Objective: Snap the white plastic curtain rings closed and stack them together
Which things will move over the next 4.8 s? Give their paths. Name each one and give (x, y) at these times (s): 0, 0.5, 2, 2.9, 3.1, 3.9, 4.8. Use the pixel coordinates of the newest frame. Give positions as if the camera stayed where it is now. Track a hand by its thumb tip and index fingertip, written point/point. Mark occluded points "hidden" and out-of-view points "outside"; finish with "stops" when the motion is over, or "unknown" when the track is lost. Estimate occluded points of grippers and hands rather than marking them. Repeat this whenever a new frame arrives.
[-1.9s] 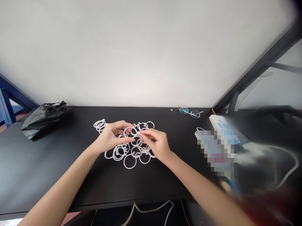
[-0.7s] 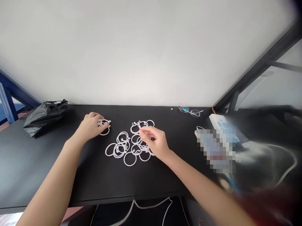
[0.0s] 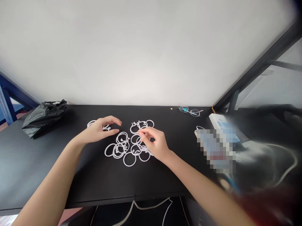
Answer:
white plastic curtain ring: (122, 137) (123, 138) (129, 133) (130, 135) stops
left hand: (120, 130)/(120, 126) (125, 137)/(125, 135) (132, 126)/(128, 128) (135, 128)/(135, 132) (139, 134)/(139, 135) (139, 135)/(136, 134) (137, 131)/(136, 137)
right hand: (141, 134)/(138, 135) (141, 134)/(138, 135) (137, 139)/(135, 132) (137, 137)/(136, 138) (138, 137)/(137, 137) (138, 136)/(138, 137) (140, 134)/(143, 141)

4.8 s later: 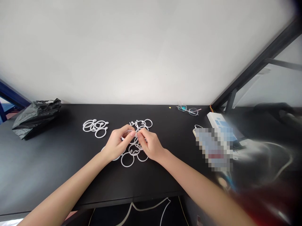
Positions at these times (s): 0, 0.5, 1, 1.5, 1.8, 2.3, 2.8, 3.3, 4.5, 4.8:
white plastic curtain ring: (129, 135) (130, 134) (118, 128) (99, 124) stops
white plastic curtain ring: hidden hidden hidden (116, 141) (116, 141) (117, 141) (120, 133) (131, 133) stops
left hand: (135, 131)/(134, 136) (136, 132)/(134, 140) (128, 125)/(123, 126) (109, 123)/(100, 123) (111, 120)/(104, 120) (116, 140)/(119, 136) (119, 132)/(117, 132) (130, 131)/(129, 130) (135, 136)/(136, 130) (135, 136)/(136, 132)
right hand: (138, 134)/(141, 141) (138, 135)/(140, 143) (147, 129)/(146, 134) (145, 131)/(144, 133) (145, 131)/(144, 135) (144, 132)/(143, 136) (145, 132)/(143, 137) (137, 137)/(136, 126) (139, 133)/(138, 133) (142, 131)/(141, 136)

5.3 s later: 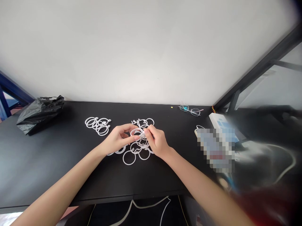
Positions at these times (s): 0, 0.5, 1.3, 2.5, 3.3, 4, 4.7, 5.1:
white plastic curtain ring: (136, 132) (137, 133) (138, 133) (104, 120) hidden hidden hidden hidden
white plastic curtain ring: hidden hidden hidden (122, 146) (122, 146) (124, 136) (127, 130) (134, 133)
white plastic curtain ring: hidden hidden hidden (120, 149) (120, 149) (122, 139) (124, 134) (125, 133)
left hand: (140, 136)/(141, 133) (141, 136)/(143, 133) (142, 134)/(145, 132) (109, 119)/(104, 117) (119, 132)/(121, 129) (126, 133)/(127, 130) (132, 132)/(133, 128) (137, 137)/(135, 135)
right hand: (146, 130)/(150, 138) (146, 129)/(150, 137) (147, 128)/(151, 138) (154, 125)/(153, 136) (151, 127)/(147, 134) (149, 128)/(146, 135) (148, 129)/(146, 136) (137, 137)/(138, 131)

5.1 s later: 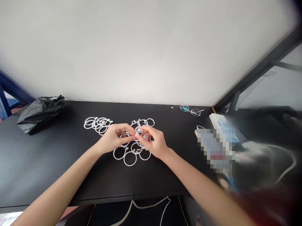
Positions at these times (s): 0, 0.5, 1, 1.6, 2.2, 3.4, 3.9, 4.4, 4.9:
white plastic curtain ring: (134, 133) (135, 130) (136, 126) (135, 127) (136, 126) (136, 125) (131, 133) stops
white plastic curtain ring: (125, 133) (125, 132) (125, 127) (123, 127) (125, 120) hidden hidden hidden hidden
left hand: (137, 137)/(135, 136) (137, 136)/(138, 125) (132, 127)/(132, 124) (127, 122)/(122, 133) (120, 115)/(122, 125) (129, 123)/(136, 125) (136, 130)/(136, 130) (139, 136)/(136, 135) (137, 131)/(135, 138)
right hand: (137, 137)/(138, 131) (142, 133)/(140, 132) (144, 131)/(143, 129) (142, 131)/(142, 132) (143, 132)/(142, 133) (143, 131)/(142, 133) (138, 137)/(138, 138) (138, 138)/(137, 138) (138, 136)/(140, 142)

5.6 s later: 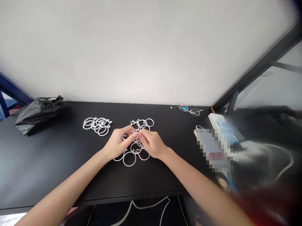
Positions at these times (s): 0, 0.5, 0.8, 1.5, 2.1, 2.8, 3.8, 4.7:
white plastic curtain ring: (131, 134) (132, 134) (132, 134) (134, 133) (134, 135) (134, 135) (134, 135) (123, 122)
white plastic curtain ring: hidden hidden hidden hidden hidden hidden (114, 122) (114, 129)
left hand: (138, 132)/(134, 138) (139, 132)/(136, 140) (140, 133)/(137, 140) (130, 127)/(131, 122) (130, 131)/(130, 131) (130, 131)/(128, 132) (122, 117)/(124, 121) (124, 119)/(122, 119)
right hand: (139, 135)/(141, 142) (139, 134)/(142, 142) (140, 133)/(143, 142) (139, 133)/(140, 137) (141, 130)/(142, 134) (143, 129)/(143, 133) (144, 128)/(142, 130) (144, 129)/(140, 129)

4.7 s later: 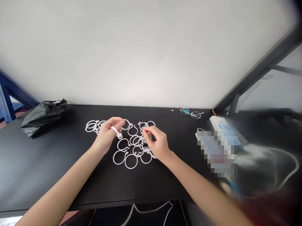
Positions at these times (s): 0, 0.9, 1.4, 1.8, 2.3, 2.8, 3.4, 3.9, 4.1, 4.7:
white plastic curtain ring: (125, 124) (121, 123) (119, 122) stops
white plastic curtain ring: (116, 132) (114, 129) (125, 127) (136, 138) (136, 130) (134, 132) (132, 137) (132, 137) (132, 138) (115, 128)
left hand: (126, 122)/(124, 122) (120, 119)/(121, 118) (128, 123)/(135, 124) (136, 131)/(142, 129) (135, 128)/(135, 139) (133, 127)/(135, 131) (137, 134)/(136, 138) (137, 134)/(136, 139) (138, 135)/(136, 140) (125, 128)/(120, 126)
right hand: (145, 132)/(142, 132) (145, 132)/(142, 133) (144, 134)/(142, 134) (139, 141)/(137, 137) (142, 133)/(144, 126) (140, 136)/(140, 136) (140, 139)/(144, 147) (140, 140)/(145, 147) (140, 140)/(146, 147) (142, 136)/(144, 143)

